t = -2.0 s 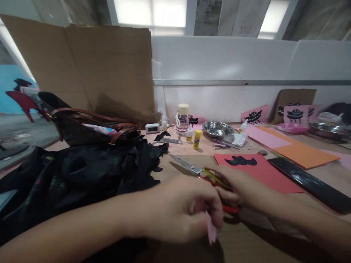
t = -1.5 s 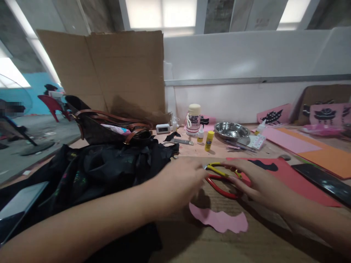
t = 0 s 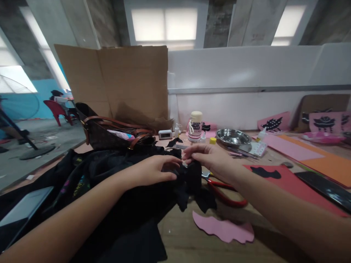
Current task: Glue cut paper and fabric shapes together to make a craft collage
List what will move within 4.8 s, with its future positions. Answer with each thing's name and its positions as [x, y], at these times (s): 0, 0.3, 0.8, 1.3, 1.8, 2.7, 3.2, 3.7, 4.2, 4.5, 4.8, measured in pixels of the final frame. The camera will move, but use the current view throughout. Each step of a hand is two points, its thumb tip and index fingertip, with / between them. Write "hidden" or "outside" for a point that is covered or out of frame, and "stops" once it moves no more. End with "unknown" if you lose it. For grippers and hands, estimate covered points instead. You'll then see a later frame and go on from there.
black fabric with colorful print: [123, 201] [124, 179] [124, 177] [126, 198] [126, 203] [123, 203] [113, 178] [119, 210] [122, 206] stops
left hand: [178, 177]/[186, 161] [183, 210]/[187, 177] [186, 161]/[183, 171] [159, 149]/[157, 145] [165, 170]/[168, 167] [159, 161]/[166, 167] [161, 206]/[169, 176] [151, 182]/[157, 185] [161, 181]/[158, 179] [155, 187]/[158, 187] [152, 184]/[157, 186]
right hand: [189, 158]/[185, 153] [195, 148]/[194, 143] [195, 145]/[193, 139] [185, 163]/[184, 157] [188, 168]/[186, 172] [177, 184]/[172, 160] [193, 138]/[192, 144] [178, 175]/[171, 159] [176, 178]/[171, 159] [181, 153]/[179, 152] [191, 139]/[185, 138]

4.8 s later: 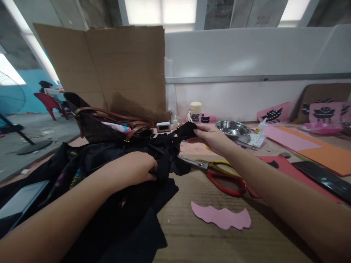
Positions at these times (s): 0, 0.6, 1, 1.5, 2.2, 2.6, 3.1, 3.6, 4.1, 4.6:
black fabric with colorful print: [121, 197] [125, 183] [126, 184] [123, 193] [112, 197] [113, 195] [102, 202] [119, 181] [122, 187] [121, 178]
left hand: [151, 176]/[156, 178] [154, 133]/[156, 134] [159, 120]/[160, 129] [173, 142]/[174, 138] [141, 155]/[141, 149] [142, 151]/[142, 147] [152, 149]/[151, 148] [174, 149]/[175, 149] [178, 151]/[176, 131] [149, 115]/[148, 122]
right hand: [191, 130]/[184, 129] [182, 140]/[178, 130] [173, 155]/[166, 144] [177, 149]/[170, 148] [168, 155]/[162, 144] [167, 160]/[161, 155] [158, 198]/[152, 210] [183, 127]/[189, 125] [175, 133]/[177, 135] [178, 149]/[179, 148]

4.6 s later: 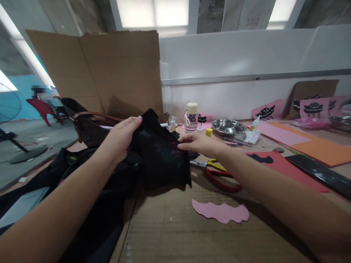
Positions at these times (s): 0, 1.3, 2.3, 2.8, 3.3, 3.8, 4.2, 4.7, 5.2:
yellow glue stick: [209, 134] [209, 134] [207, 135] [215, 149] [211, 149] [219, 151] [214, 190] [227, 198] [227, 197]
yellow glue stick cap: [209, 131] [209, 131] [207, 127] [210, 147] [206, 147] [203, 144] stops
left hand: [147, 117]/[146, 124] [136, 135]/[140, 138] [222, 234]/[225, 226] [223, 233]/[224, 228] [223, 234]/[224, 229] [218, 215]/[214, 199] [215, 192]/[209, 185] [219, 204]/[212, 196] [221, 196]/[209, 194]
right hand: [176, 149]/[177, 148] [217, 162]/[212, 162] [200, 137]/[201, 134] [209, 148]/[211, 152] [203, 151]/[207, 151] [213, 156]/[208, 151] [210, 204]/[195, 174] [241, 211]/[214, 186] [232, 214]/[213, 186]

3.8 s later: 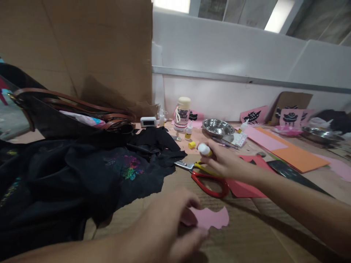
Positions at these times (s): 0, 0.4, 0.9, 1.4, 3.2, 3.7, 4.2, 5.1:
yellow glue stick: [208, 153] [202, 204] [217, 218] [217, 215] [204, 199] [183, 180] [179, 173] [174, 171]
yellow glue stick cap: [192, 145] [192, 145] [192, 145] [192, 145] [192, 145] [192, 145] [193, 145] [182, 159]
left hand: [201, 229]/[199, 209] [200, 203]/[195, 194] [205, 221]/[197, 209] [208, 210]/[193, 205] [203, 199]/[196, 189] [190, 185]/[186, 179] [187, 178]/[184, 166] [182, 177]/[181, 166]
right hand: [202, 157]/[196, 151] [193, 214]/[180, 180] [228, 228]/[200, 193] [217, 229]/[199, 194] [210, 215]/[202, 187] [197, 153]/[187, 144] [189, 149]/[188, 143] [183, 159]/[170, 155]

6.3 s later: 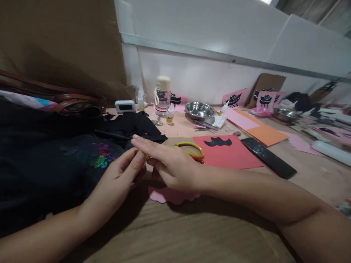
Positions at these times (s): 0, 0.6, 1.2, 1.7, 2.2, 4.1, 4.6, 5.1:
pink wavy paper cutout: [174, 196] [174, 196] [174, 196] [174, 196] [174, 196] [173, 152] [155, 140] [181, 149]
scissors with red and yellow handles: [185, 148] [185, 148] [185, 148] [185, 148] [185, 148] [183, 158] [194, 160] [211, 163]
yellow glue stick: [145, 156] [146, 157] [180, 108] [186, 120] stops
yellow glue stick cap: hidden hidden [189, 99] [188, 112] stops
left hand: [149, 151]/[149, 163] [150, 152]/[148, 166] [163, 175]/[167, 156] [168, 209]/[178, 198] [168, 208]/[179, 199] [184, 134]/[179, 137] [166, 116]/[164, 120] [189, 137]/[181, 150]
right hand: [153, 163]/[133, 142] [150, 164]/[129, 144] [188, 107]/[178, 95] [184, 117]/[184, 106] [202, 166]/[205, 166] [183, 161]/[168, 150] unknown

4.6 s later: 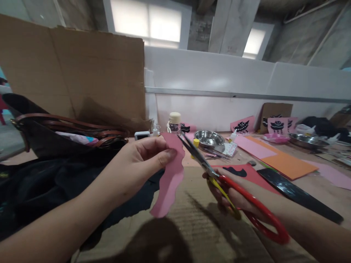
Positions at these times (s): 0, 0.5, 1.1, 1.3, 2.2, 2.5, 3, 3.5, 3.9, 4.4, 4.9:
pink wavy paper cutout: [171, 175] [192, 185] [192, 205] [193, 213] [191, 214] [190, 201] [192, 210] [189, 209] [208, 228] [188, 230] [188, 230]
scissors with red and yellow handles: [206, 194] [222, 198] [221, 205] [221, 206] [221, 209] [220, 208] [220, 207] [209, 189] [203, 180] [196, 181] [196, 181]
left hand: [180, 156]/[177, 159] [198, 174]/[192, 185] [199, 182]/[193, 187] [200, 186]/[195, 188] [199, 188]/[196, 188] [198, 186]/[195, 189] [197, 190]/[196, 189] [200, 190]/[196, 195] [199, 234]/[204, 240] [193, 258]/[197, 253] [197, 256]/[200, 252]

